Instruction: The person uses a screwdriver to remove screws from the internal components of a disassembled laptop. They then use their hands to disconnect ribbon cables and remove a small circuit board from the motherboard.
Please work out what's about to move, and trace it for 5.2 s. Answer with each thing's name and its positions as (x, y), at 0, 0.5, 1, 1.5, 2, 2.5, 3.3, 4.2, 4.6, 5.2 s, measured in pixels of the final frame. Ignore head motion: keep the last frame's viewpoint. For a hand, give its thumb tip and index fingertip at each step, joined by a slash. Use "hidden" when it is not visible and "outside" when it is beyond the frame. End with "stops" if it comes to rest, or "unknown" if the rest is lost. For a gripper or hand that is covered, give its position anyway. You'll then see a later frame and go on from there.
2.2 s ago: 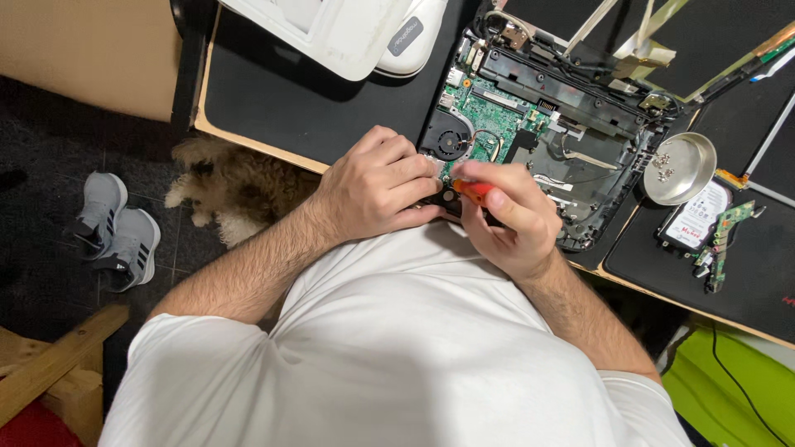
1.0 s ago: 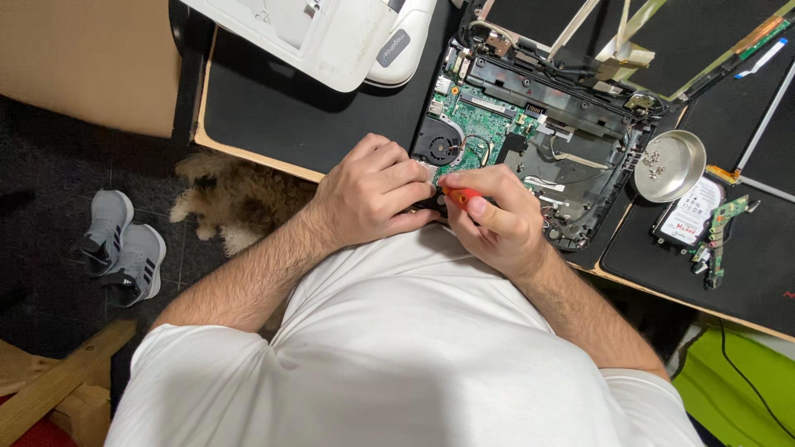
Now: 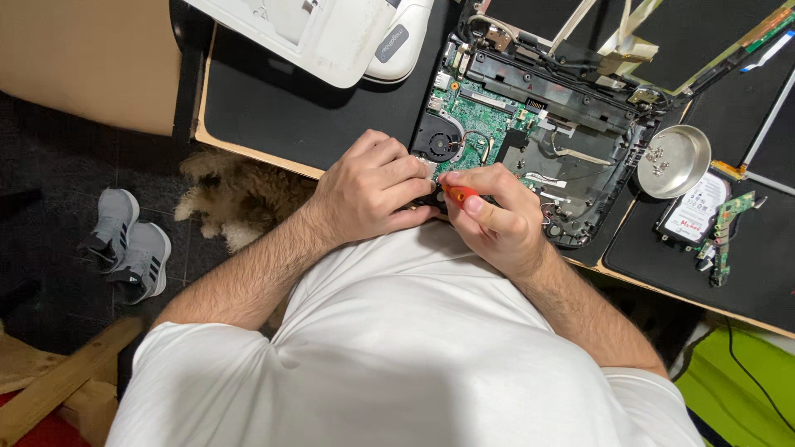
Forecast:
red and orange screwdriver: (461, 194) (515, 217) (635, 212) (626, 206) (635, 191) (636, 203) (646, 219) (617, 155) (553, 49) (533, 64)
left hand: (441, 202)/(430, 188) (446, 205)/(438, 184) (480, 180)/(476, 160) (486, 193)/(494, 134) (472, 194)/(482, 126) (485, 133)/(481, 71) (438, 105)/(465, 80) (440, 99)/(459, 61) (446, 81)/(451, 77) (451, 76)/(452, 69)
right hand: (445, 195)/(460, 198) (483, 219)/(540, 225) (627, 222)/(672, 210) (619, 214)/(643, 205) (628, 202)/(657, 187) (627, 212)/(658, 202) (639, 222)/(629, 217) (604, 166)/(604, 153) (519, 59)/(556, 37) (502, 67)/(537, 51)

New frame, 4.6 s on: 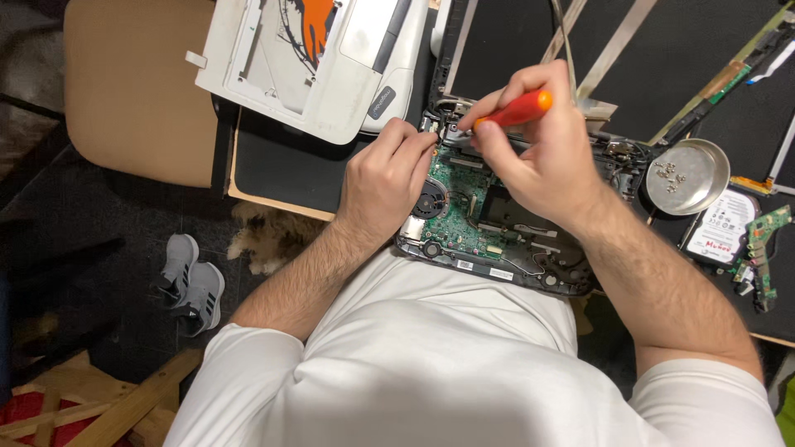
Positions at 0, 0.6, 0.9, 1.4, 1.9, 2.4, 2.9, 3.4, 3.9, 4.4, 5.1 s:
red and orange screwdriver: (512, 113) (500, 124) (496, 127) (488, 137) (473, 151) (470, 153) (475, 144) (471, 144) (471, 147) (512, 142) (524, 137)
left hand: (431, 140)/(433, 137) (435, 135)/(435, 129) (438, 136)/(431, 135) (437, 136)/(427, 136) (439, 135)/(427, 92) (437, 136)/(426, 100) (441, 135)/(427, 100) (440, 137)/(426, 111) (439, 138)/(428, 92) (441, 144)/(442, 131) (425, 164)/(433, 154)
right hand: (485, 122)/(510, 104) (474, 127)/(501, 114) (470, 129)/(497, 116) (458, 131)/(484, 124) (456, 142)/(471, 143) (452, 145)/(469, 143) (455, 137)/(478, 132) (450, 139)/(474, 133) (449, 140)/(469, 136) (482, 133)/(522, 132) (488, 131)/(526, 123)

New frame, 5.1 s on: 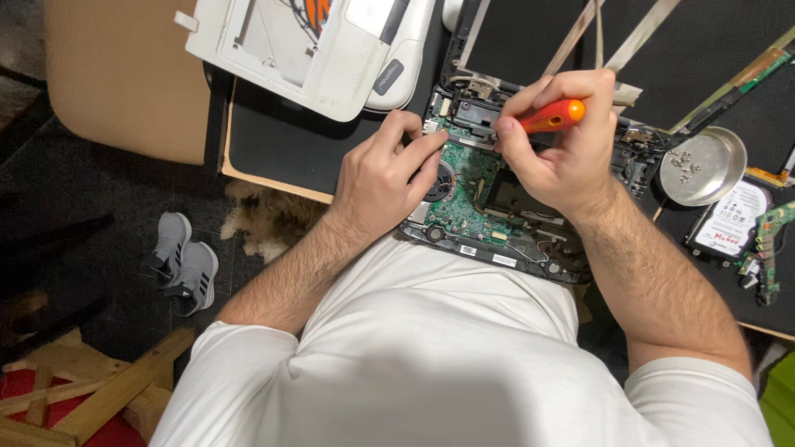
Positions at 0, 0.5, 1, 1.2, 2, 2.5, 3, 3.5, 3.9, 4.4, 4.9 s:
red and orange screwdriver: (544, 119) (516, 171) (425, 134) (439, 149) (604, 253) (577, 255) (577, 255) (562, 252) stops
left hand: (434, 145)/(443, 135) (491, 196)/(483, 150) (431, 159)/(441, 141) (422, 170)/(438, 142) (469, 190)/(466, 191) (470, 187)/(455, 209) (481, 214)/(470, 212) (480, 215)/(463, 210) (479, 206)/(460, 204) (485, 213)/(464, 206) (482, 215)/(461, 210)
right hand: (505, 112)/(547, 104) (487, 186)/(486, 162) (577, 233)/(599, 143) (549, 173)/(583, 120) (629, 262)/(604, 243) (591, 263)/(579, 244) (572, 264)/(576, 246) (541, 250)/(560, 241) stops

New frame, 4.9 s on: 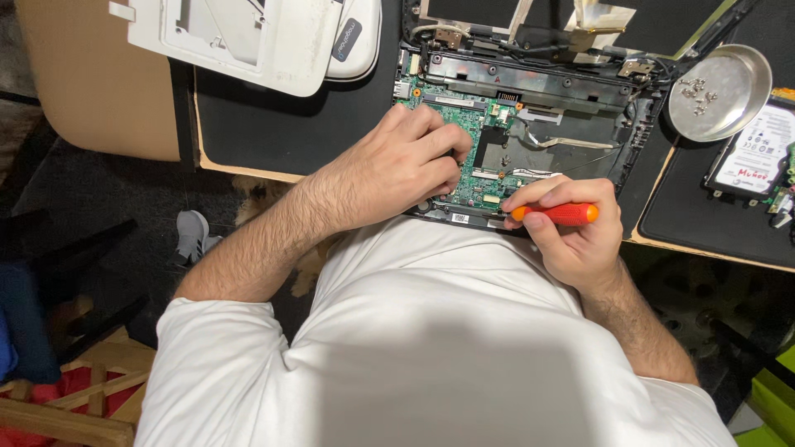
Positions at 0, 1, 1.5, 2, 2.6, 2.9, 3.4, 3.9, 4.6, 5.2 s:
red and orange screwdriver: (551, 215) (550, 216) (550, 215) (550, 215) (550, 214) (550, 215) (548, 216) (551, 215) (537, 207) (470, 207)
left hand: (463, 181)/(442, 179) (468, 176)/(446, 180) (464, 182)/(445, 178) (463, 185)/(443, 182) (461, 183)/(446, 183) (460, 182)/(452, 180) (459, 187)/(464, 157) (457, 218)/(460, 161) (508, 204)/(513, 186) (466, 176)/(488, 183)
right hand: (527, 213)/(547, 203) (527, 215)/(546, 204) (526, 213)/(546, 203) (526, 213)/(546, 203) (526, 213)/(544, 202) (526, 213)/(544, 202) (523, 213)/(542, 204) (527, 212)/(545, 204) (504, 202)/(524, 202) (466, 220)/(480, 218)

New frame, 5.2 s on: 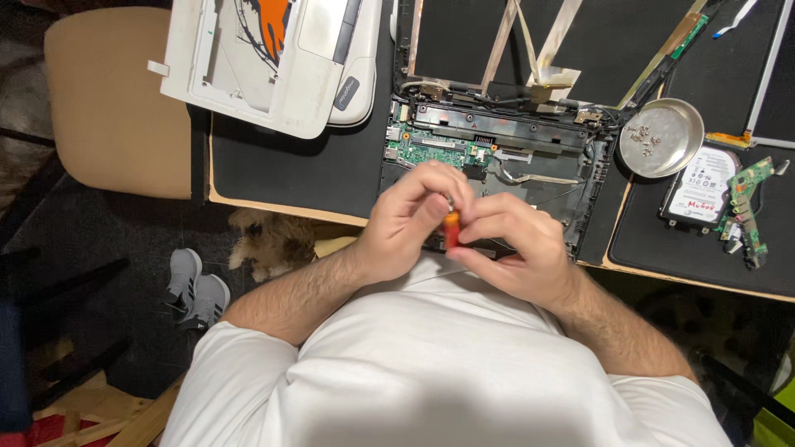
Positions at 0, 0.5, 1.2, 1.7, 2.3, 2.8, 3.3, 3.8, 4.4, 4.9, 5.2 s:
left hand: (447, 200)/(467, 208) (410, 155)/(408, 149) (408, 163)/(407, 156) (403, 160)/(394, 162) (400, 154)/(384, 161) stops
right hand: (450, 242)/(462, 239) (501, 156)/(502, 138) (484, 152)/(483, 154) (486, 155)/(484, 154) stops

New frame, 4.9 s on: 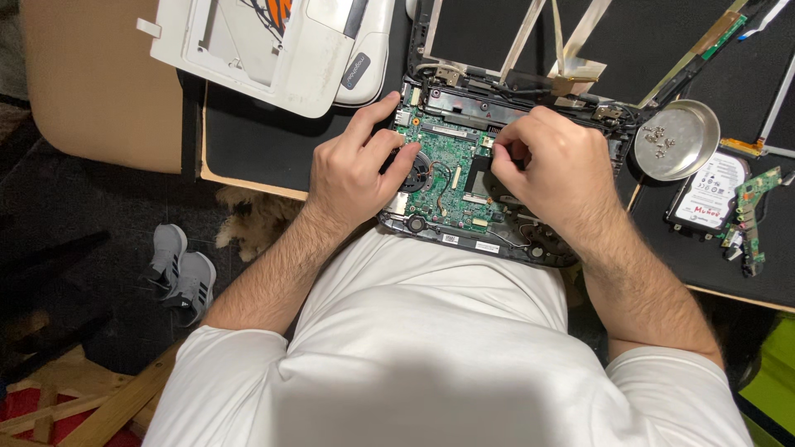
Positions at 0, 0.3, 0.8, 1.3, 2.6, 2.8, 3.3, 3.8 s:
red and orange screwdriver: hidden hidden hidden hidden hidden hidden (444, 238) (643, 230)
left hand: (416, 142)/(395, 148) (416, 142)/(395, 148) (415, 141)/(394, 147) (418, 142)/(396, 148) (417, 139)/(399, 146) (414, 161)/(411, 157) (418, 205)/(427, 207) (452, 197)/(452, 169)
right hand: (501, 143)/(506, 147) (502, 141)/(505, 146) (499, 142)/(500, 143) (496, 140)/(498, 142) (509, 148)/(505, 153) (498, 166)/(491, 166) (444, 271)/(460, 248) (639, 234)/(659, 218)

